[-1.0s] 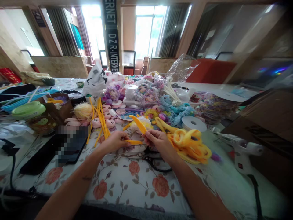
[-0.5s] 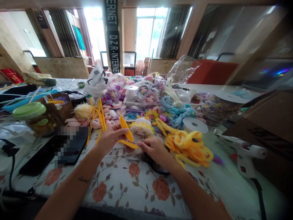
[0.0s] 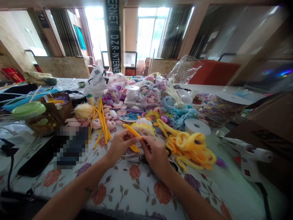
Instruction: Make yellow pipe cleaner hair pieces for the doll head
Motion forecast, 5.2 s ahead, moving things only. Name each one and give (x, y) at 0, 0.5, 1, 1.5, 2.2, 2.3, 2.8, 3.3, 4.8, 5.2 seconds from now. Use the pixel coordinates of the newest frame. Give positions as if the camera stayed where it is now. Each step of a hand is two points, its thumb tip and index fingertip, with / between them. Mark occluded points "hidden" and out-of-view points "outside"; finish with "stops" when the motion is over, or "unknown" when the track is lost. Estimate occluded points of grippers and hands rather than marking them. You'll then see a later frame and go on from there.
yellow pipe cleaner hair piece: (133, 131) (128, 135) (134, 134) (130, 135) (133, 137) (132, 137) (133, 137) (134, 135) (139, 138) (143, 145)
left hand: (139, 138)/(133, 141) (134, 133)/(133, 134) (122, 123)/(120, 123) (138, 138)/(136, 137) (131, 130)/(128, 130) (129, 129)/(127, 130) (125, 126)/(128, 127) (133, 131)/(133, 133) (136, 135)/(137, 136) (135, 139)/(135, 139)
right hand: (142, 140)/(139, 139) (139, 141)/(139, 148) (139, 139)/(142, 146) (140, 143)/(143, 150) (138, 144)/(142, 150) (138, 144)/(142, 150) (138, 143)/(141, 150) (140, 141)/(141, 147) (140, 140)/(142, 149) (141, 143)/(141, 151)

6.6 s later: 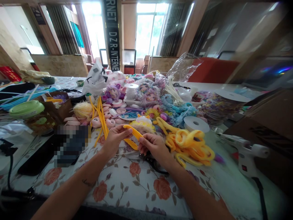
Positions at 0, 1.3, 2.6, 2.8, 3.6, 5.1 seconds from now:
yellow pipe cleaner hair piece: (131, 144) (131, 144) (131, 144) (131, 144) (131, 144) (136, 134)
left hand: (133, 129)/(132, 128) (127, 128)/(129, 125) (130, 128)/(130, 130) (129, 128)/(128, 132) (126, 129)/(125, 129) (127, 124)/(130, 126)
right hand: (138, 137)/(140, 144) (137, 139)/(139, 147) (138, 137)/(140, 141) (139, 137)/(142, 143) (142, 135)/(144, 139) (143, 135)/(142, 137)

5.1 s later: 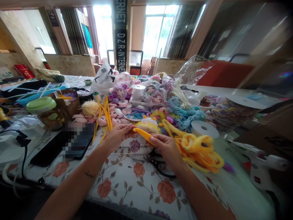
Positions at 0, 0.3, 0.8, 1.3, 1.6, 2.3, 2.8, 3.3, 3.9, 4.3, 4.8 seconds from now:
yellow pipe cleaner hair piece: (144, 134) (144, 135) (145, 135) (144, 131) (143, 132) (145, 138) (146, 137) (151, 145) (152, 149) (153, 151) (147, 139)
left hand: (133, 125)/(137, 127) (135, 128)/(137, 127) (137, 129)/(137, 128) (134, 125)/(133, 125) (134, 125)/(133, 125) (142, 134)/(141, 135) (144, 136)/(144, 138) (144, 139)/(144, 141) (146, 138)/(145, 142) (145, 139)/(144, 142) (141, 132)/(140, 134)
right hand: (150, 137)/(148, 139) (149, 137)/(147, 139) (149, 137)/(147, 140) (155, 132)/(151, 132) (151, 135)/(147, 134) (147, 139)/(143, 140) (148, 137)/(147, 144) (150, 138)/(149, 146) (147, 138)/(147, 143) stops

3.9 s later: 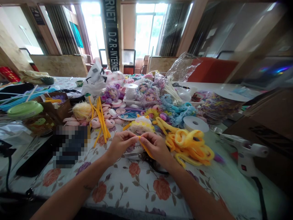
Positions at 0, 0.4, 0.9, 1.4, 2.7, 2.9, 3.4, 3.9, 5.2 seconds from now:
yellow pipe cleaner hair piece: (146, 148) (146, 150) (140, 137) (138, 135) (137, 133) (136, 133) (139, 137) (143, 142) (137, 137)
left hand: (139, 137)/(138, 141) (138, 138)/(137, 141) (134, 131)/(134, 133) (130, 129)/(131, 129) (127, 126)/(127, 126) (127, 126)/(127, 126) (130, 128)/(132, 130) (132, 134)/(134, 129) (132, 135)/(138, 131)

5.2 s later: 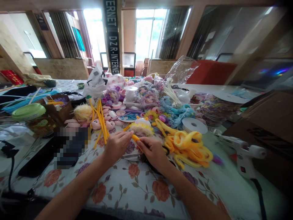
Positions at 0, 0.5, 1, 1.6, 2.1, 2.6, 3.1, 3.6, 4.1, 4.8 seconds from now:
yellow pipe cleaner hair piece: (136, 139) (142, 145) (133, 139) (135, 137) (123, 126) (123, 125) (132, 133) (130, 133) (134, 130) (138, 138)
doll head with pale yellow hair: (142, 128) (142, 128) (142, 128) (142, 128) (141, 129) (140, 126) (146, 136) (144, 141) (144, 140) (147, 138)
left hand: (131, 137)/(137, 133) (135, 136)/(143, 132) (131, 131)/(135, 134) (138, 138)/(138, 138) (126, 126)/(126, 124) (126, 126)/(125, 123) (128, 133)/(132, 127) (130, 138)/(136, 128) (131, 136)/(139, 128) (132, 138)/(139, 134)
right hand: (137, 141)/(137, 148) (142, 139)/(139, 146) (137, 141)/(132, 146) (132, 145)/(135, 151) (139, 135)/(147, 115) (139, 133)/(143, 117) (145, 146)/(153, 126) (143, 147)/(145, 127) (144, 142)/(145, 127) (143, 149)/(152, 124)

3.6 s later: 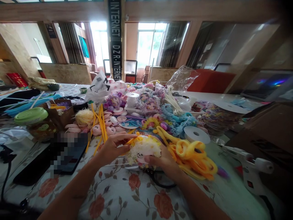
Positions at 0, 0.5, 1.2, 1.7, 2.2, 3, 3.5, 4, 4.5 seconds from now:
yellow pipe cleaner hair piece: (131, 141) (135, 138) (140, 148) (141, 148) (136, 139) (135, 141) (135, 142) (143, 130) (146, 130)
doll head with pale yellow hair: (146, 151) (146, 149) (149, 147) (151, 149) (155, 144) (153, 145) (154, 143) (160, 137) (162, 136)
left hand: (131, 146)/(137, 136) (132, 145)/(140, 136) (133, 147)/(141, 143) (136, 148)/(148, 145) (144, 131)/(152, 129) (141, 134)/(145, 131) (143, 134)/(151, 130) (134, 120)/(137, 117) (129, 120)/(129, 119)
right hand: (145, 157)/(146, 135) (145, 151)/(146, 135) (145, 159)/(153, 132) (145, 163)/(152, 133) (156, 143)/(155, 127) (154, 143)/(151, 129) (156, 147)/(158, 127) (162, 136)/(160, 126) (164, 135)/(162, 124)

